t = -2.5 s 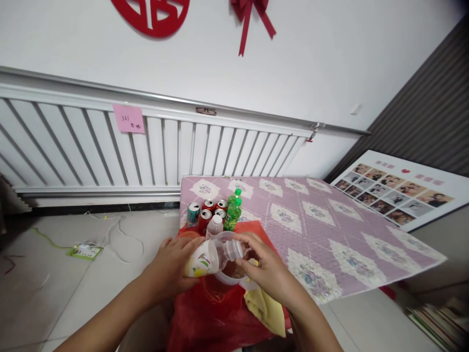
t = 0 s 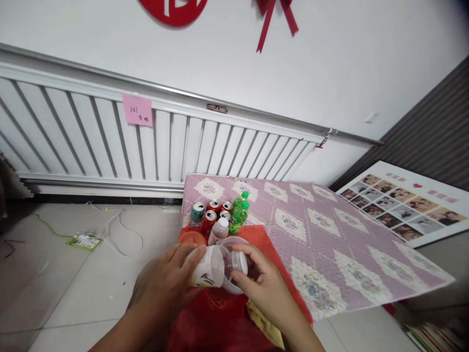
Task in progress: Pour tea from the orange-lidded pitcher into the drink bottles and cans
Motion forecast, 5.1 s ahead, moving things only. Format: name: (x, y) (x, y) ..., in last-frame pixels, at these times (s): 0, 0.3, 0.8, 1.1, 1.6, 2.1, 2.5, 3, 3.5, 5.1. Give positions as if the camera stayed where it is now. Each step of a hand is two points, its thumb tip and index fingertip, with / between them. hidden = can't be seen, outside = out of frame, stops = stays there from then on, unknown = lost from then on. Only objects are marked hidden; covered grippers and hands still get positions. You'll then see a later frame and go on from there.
clear bottle with white and yellow label: (205, 266) (250, 222) (252, 229) (243, 229) (237, 233) (238, 233) (241, 237) stops
white bottle cap: (241, 263) (300, 235) (280, 227) (257, 224) (245, 225) stops
yellow cloth: (264, 325) (264, 325) (264, 325) (264, 325) (264, 325) (264, 325) (264, 325) (262, 296) (263, 288) (293, 262)
left hand: (199, 280)/(204, 249) (191, 272)/(188, 250) (194, 314)/(193, 287) (192, 321)/(197, 292) (194, 321)/(197, 292) (190, 321)/(198, 293) (189, 319)/(197, 295) (188, 318)/(193, 296) (187, 317)/(193, 295) unknown
right hand: (231, 270)/(229, 249) (287, 234)/(292, 222) (270, 227)/(273, 219) (250, 226)/(252, 217) (242, 230)/(241, 219) (246, 231)/(246, 219) (267, 255)/(266, 245) (254, 302)/(253, 277) (262, 301)/(257, 280) (292, 260)/(289, 251)

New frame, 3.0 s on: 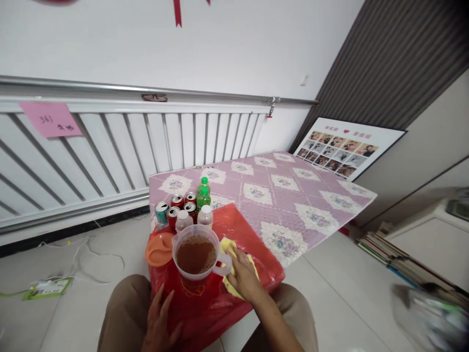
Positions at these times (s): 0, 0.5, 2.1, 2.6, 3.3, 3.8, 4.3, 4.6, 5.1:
yellow cloth: (234, 266) (236, 259) (259, 225) (252, 238) (240, 259) (266, 291) (298, 311) (257, 270) (262, 268)
right hand: (230, 274)/(227, 252) (238, 270)/(231, 253) (258, 224)/(255, 217) unknown

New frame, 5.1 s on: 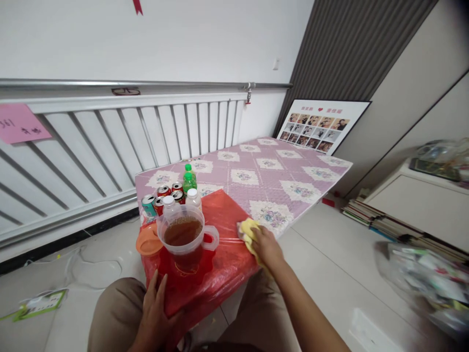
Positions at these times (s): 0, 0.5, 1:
yellow cloth: (251, 237) (255, 240) (230, 239)
right hand: (260, 242)/(258, 231) (261, 239)/(258, 227) (230, 241)/(232, 228)

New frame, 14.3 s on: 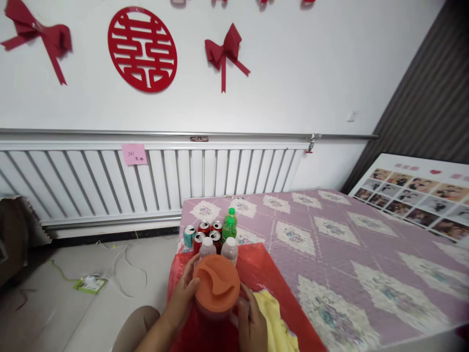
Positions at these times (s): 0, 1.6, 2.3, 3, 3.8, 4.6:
left hand: (199, 275)/(200, 254) (200, 274)/(199, 256) (203, 268)/(202, 252) (197, 252)/(196, 241) (211, 226)/(210, 246) (177, 227)/(190, 231)

